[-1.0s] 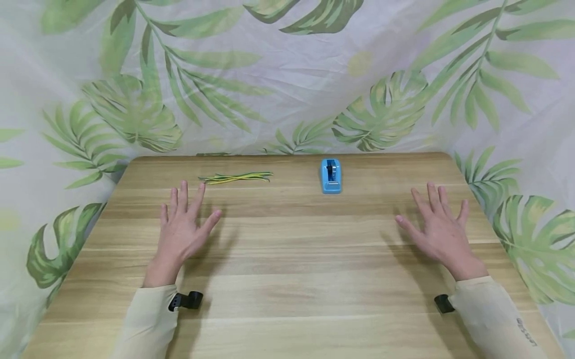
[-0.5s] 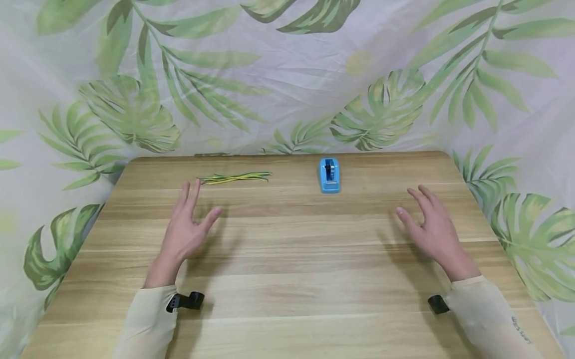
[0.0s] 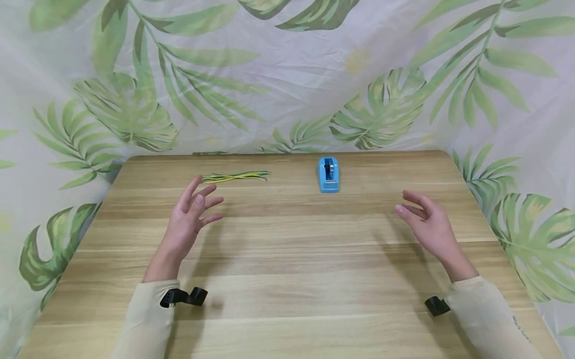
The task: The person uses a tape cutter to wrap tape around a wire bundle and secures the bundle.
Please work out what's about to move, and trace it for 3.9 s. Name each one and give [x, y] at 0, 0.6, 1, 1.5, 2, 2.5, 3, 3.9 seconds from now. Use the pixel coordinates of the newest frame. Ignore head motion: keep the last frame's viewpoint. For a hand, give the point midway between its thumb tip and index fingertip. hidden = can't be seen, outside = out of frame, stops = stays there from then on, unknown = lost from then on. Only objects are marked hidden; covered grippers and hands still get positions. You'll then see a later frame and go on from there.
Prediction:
left hand: [194, 185] [206, 193] [220, 189] [255, 177] [280, 165] [299, 163] [307, 162] [311, 165]
right hand: [387, 199] [381, 202] [374, 203] [362, 198] [351, 189] [339, 180] [332, 176] [322, 177]

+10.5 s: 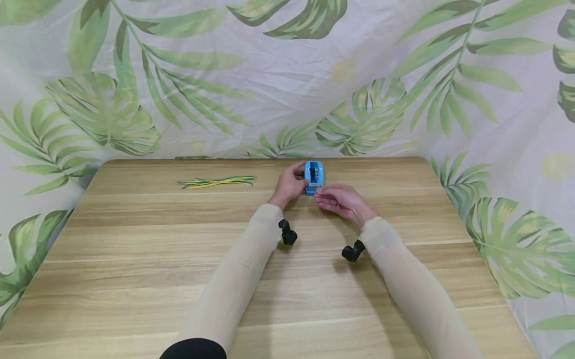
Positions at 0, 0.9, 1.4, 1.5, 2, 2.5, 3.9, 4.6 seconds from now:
right hand: [306, 191] [306, 194] [305, 195] [306, 195] [306, 197] [307, 198] [308, 200] [308, 203]

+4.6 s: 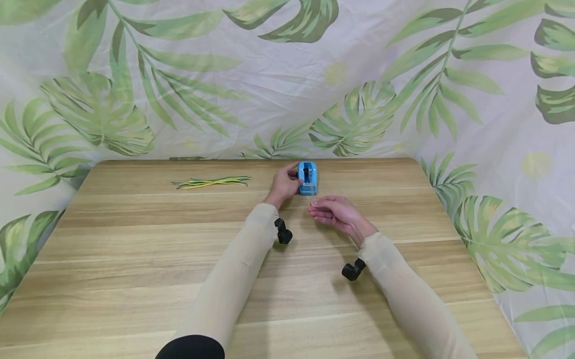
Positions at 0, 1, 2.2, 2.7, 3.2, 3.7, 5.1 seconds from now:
right hand: [302, 203] [302, 207] [302, 210] [302, 211] [302, 213] [303, 215] [306, 221]

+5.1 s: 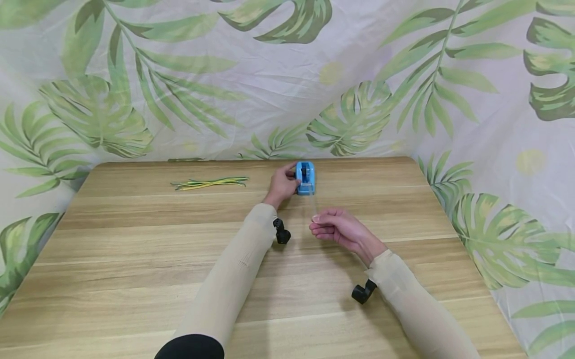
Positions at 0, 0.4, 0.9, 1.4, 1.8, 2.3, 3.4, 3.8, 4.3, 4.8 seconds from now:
left hand: [288, 171] [289, 172] [288, 172] [288, 170] [287, 168] [287, 168] [281, 168] [239, 163] [208, 176] [200, 180]

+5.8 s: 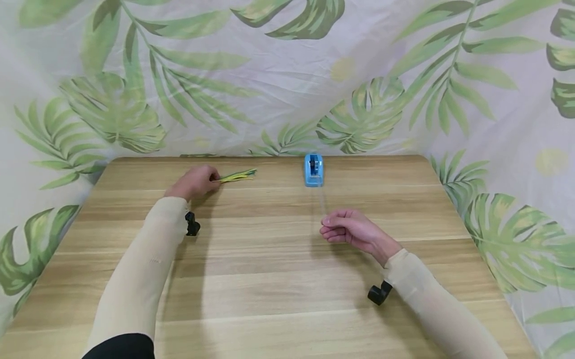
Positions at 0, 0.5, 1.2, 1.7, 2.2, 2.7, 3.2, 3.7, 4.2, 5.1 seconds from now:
green and yellow wire bundle: [221, 179] [221, 179] [219, 179] [217, 180] [216, 181] [217, 184] [223, 187] [240, 192] [265, 199] [317, 209]
left hand: [210, 184] [211, 187] [210, 186] [211, 186] [210, 185] [208, 187] [214, 189] [232, 195] [257, 202] [304, 211]

